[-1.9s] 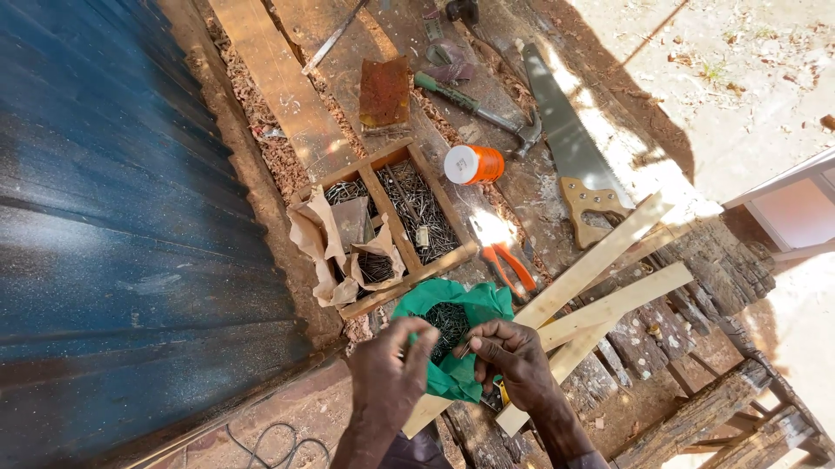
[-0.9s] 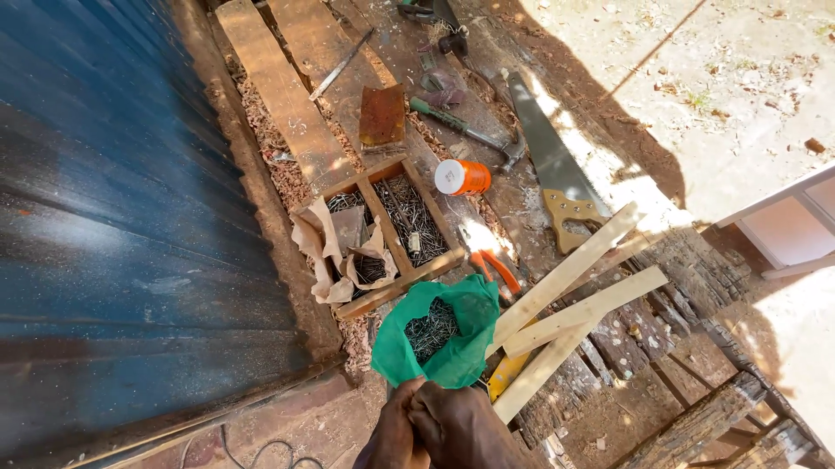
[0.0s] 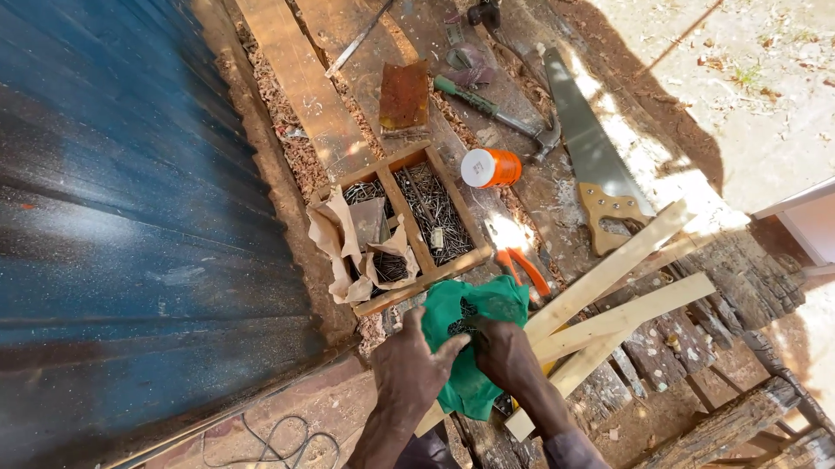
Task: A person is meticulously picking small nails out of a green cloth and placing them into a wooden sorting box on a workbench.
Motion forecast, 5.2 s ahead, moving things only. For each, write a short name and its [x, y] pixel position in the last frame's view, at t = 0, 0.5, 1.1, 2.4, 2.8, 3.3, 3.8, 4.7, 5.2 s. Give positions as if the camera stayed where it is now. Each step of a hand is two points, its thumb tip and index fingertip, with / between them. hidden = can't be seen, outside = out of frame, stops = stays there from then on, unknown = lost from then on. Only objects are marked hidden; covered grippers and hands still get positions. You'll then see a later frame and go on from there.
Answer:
left hand: [461, 333]/[425, 312] [435, 298]/[423, 289] [443, 315]/[435, 303] [437, 319]/[431, 313] [438, 315]/[433, 312] [440, 317]/[432, 310] [435, 315]/[428, 313] [439, 293]/[433, 303] [425, 290]/[423, 299]
right hand: [479, 335]/[466, 334] [480, 342]/[465, 335] [492, 315]/[495, 323] [453, 341]/[455, 333] [465, 329]/[462, 315] [451, 341]/[455, 322] [469, 351]/[463, 346] [458, 310]/[448, 311] [442, 303]/[442, 305]

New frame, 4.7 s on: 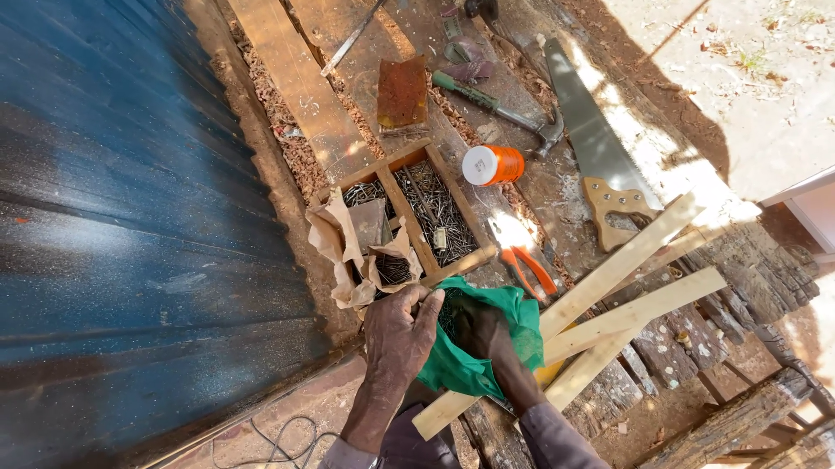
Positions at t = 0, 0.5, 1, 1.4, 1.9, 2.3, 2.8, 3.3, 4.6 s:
left hand: [441, 296]/[435, 306] [427, 294]/[425, 302] [417, 297]/[413, 315] [455, 329]/[440, 317] [430, 303]/[428, 311] [432, 309]/[426, 310] [447, 313]/[440, 316] [444, 317]/[438, 322] [453, 320]/[447, 328]
right hand: [461, 310]/[451, 311] [445, 303]/[445, 305] [454, 332]/[453, 329] [460, 348]/[463, 349] [469, 333]/[463, 331] [466, 333]/[462, 337] [482, 324]/[490, 352] [486, 331]/[475, 336] [520, 329]/[492, 329]

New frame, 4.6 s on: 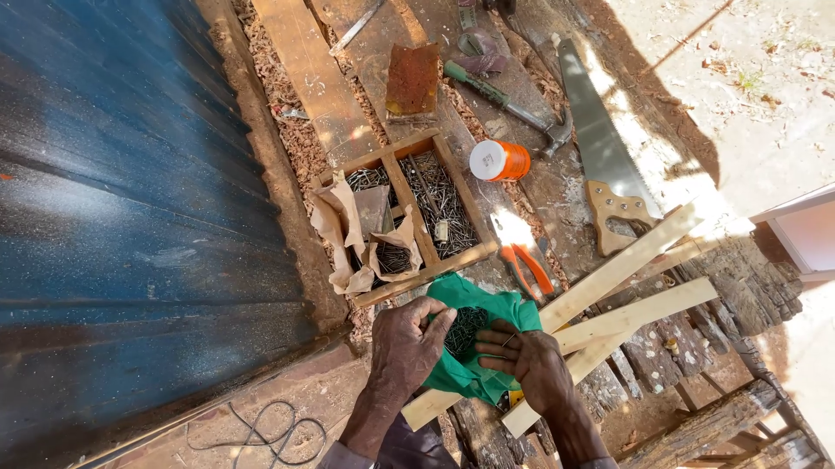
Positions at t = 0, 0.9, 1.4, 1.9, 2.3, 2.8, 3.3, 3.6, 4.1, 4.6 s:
green cloth bag of nails: [475, 335] [475, 336] [480, 334] [479, 329] [488, 316] [510, 295] [512, 291] [506, 291] [502, 290] [497, 300]
left hand: [455, 312]/[448, 320] [452, 318]/[447, 324] [456, 304]/[451, 311] [458, 288]/[456, 300] [467, 288]/[465, 292] [485, 253]/[487, 266] [486, 236]/[491, 250] [483, 239]/[485, 255] [478, 244]/[478, 261] [469, 261]/[473, 270]
right hand: [519, 325]/[489, 324] [501, 328]/[479, 329] [491, 324]/[484, 321] [501, 312]/[497, 312] [512, 318]/[534, 284] [527, 300]/[528, 286] [522, 273]/[518, 259] [487, 263]/[499, 267] [493, 266]/[493, 273] [511, 310]/[506, 310]

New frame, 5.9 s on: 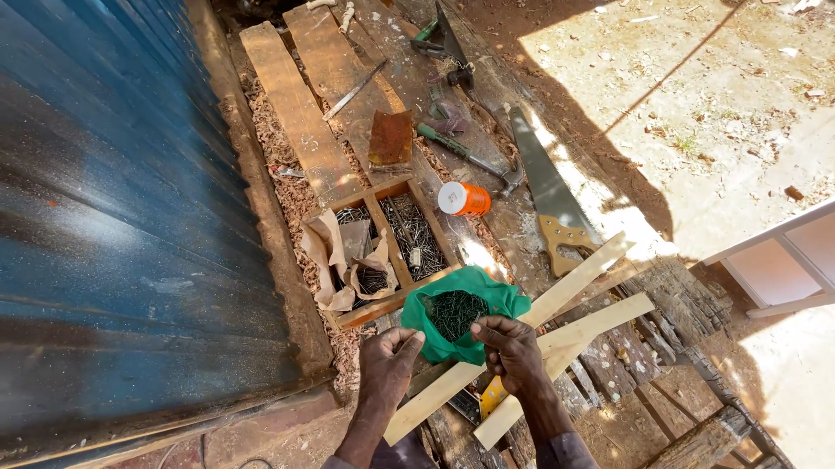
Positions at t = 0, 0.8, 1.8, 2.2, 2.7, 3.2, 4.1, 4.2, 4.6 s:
few small nails: hidden [475, 420] [452, 402] [425, 390] [415, 390] [420, 393] [467, 389] [473, 399] [490, 416]
left hand: [424, 334]/[424, 339] [491, 400]/[481, 403] [452, 385]/[444, 398] [430, 373]/[424, 385] [420, 369]/[414, 382] [425, 371]/[419, 384] [463, 377]/[455, 388] [473, 381]/[462, 391] [487, 392]/[488, 415]
right hand: [474, 329]/[476, 329] [476, 415]/[486, 427] [465, 386]/[465, 402] [471, 318]/[462, 325] [457, 327]/[471, 331] [475, 309]/[482, 323] [478, 395]/[477, 421] [474, 406]/[474, 435] [502, 429]/[491, 446]

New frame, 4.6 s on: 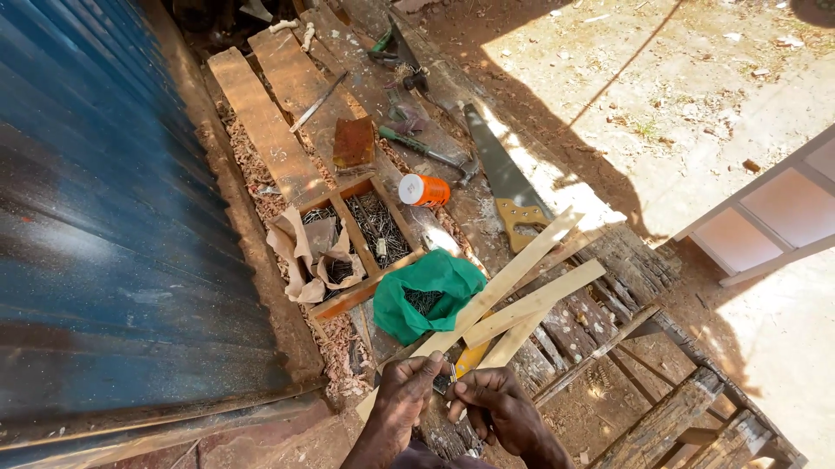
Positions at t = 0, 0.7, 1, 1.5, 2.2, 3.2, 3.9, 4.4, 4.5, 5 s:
few small nails: [446, 375] [465, 395] [466, 398] [467, 398] hidden hidden hidden hidden hidden hidden
left hand: [442, 354]/[446, 377] [465, 376]/[464, 381] [467, 380]/[468, 391] [467, 383]/[468, 392] [425, 348]/[437, 361] [413, 296]/[402, 320] [389, 298]/[386, 323] [393, 301]/[380, 327] [393, 301]/[384, 327] [378, 302]/[367, 325]
right hand: [456, 385]/[448, 402] [486, 391]/[467, 411] [486, 392]/[470, 411] [473, 403]/[470, 417] [488, 403]/[491, 423] [449, 321]/[441, 322] [430, 307]/[443, 311] [416, 315]/[429, 326] [419, 313]/[432, 324] [442, 312]/[443, 318]

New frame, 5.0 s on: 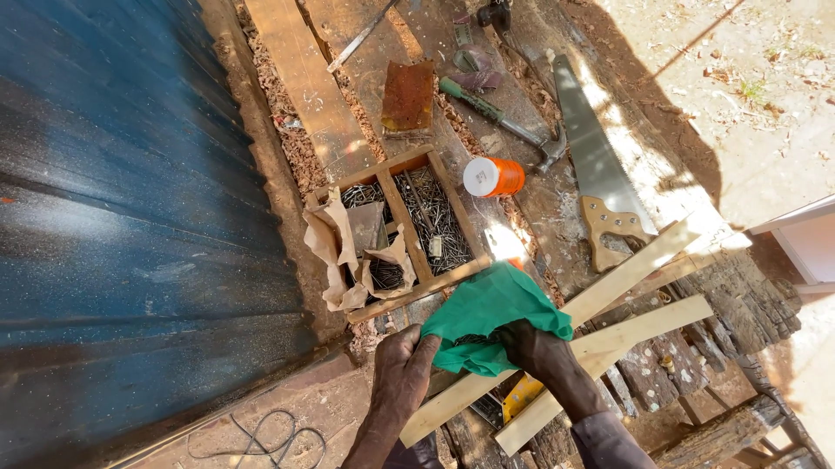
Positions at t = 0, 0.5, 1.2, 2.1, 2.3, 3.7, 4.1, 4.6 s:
green cloth bag of nails: [493, 319] [499, 321] [506, 314] [498, 309] [495, 319] [508, 333] stops
left hand: [436, 335]/[421, 362] [448, 334]/[444, 350] [456, 316]/[441, 346] [485, 266]/[475, 274] [480, 281]/[472, 293] [477, 299]/[478, 297] [487, 296]/[486, 300] [478, 292]/[477, 296]
right hand: [501, 333]/[499, 335] [528, 328]/[530, 340] [497, 304]/[494, 291] [501, 343]/[493, 338] [491, 358]/[480, 356] [489, 303]/[493, 304] [500, 301]/[499, 304] [472, 309]/[467, 312]

